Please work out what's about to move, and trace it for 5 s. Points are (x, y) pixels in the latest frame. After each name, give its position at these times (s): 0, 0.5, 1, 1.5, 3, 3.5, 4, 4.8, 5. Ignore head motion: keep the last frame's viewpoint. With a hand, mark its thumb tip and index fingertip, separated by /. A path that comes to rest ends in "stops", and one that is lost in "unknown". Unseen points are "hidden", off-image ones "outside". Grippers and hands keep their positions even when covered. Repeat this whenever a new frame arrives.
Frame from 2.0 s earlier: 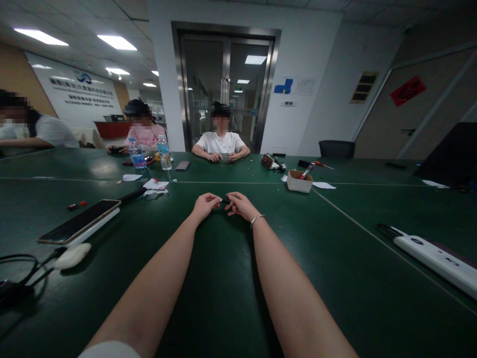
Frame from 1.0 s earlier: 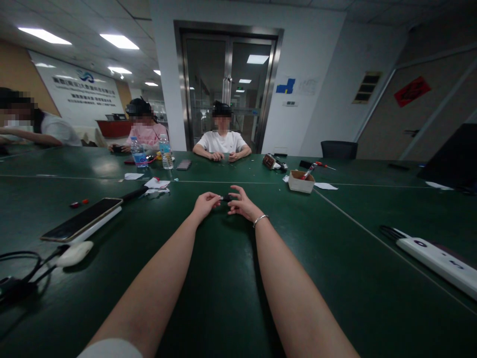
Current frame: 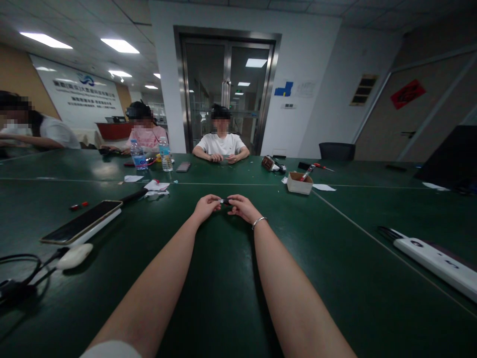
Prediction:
left hand: (221, 202)/(221, 200) (221, 200)/(220, 198) (221, 201)/(220, 198) (222, 203)/(221, 199) (219, 198)/(218, 208) (219, 197)/(216, 210) (221, 199)/(218, 206) (219, 199)/(219, 195) (219, 199)/(220, 196)

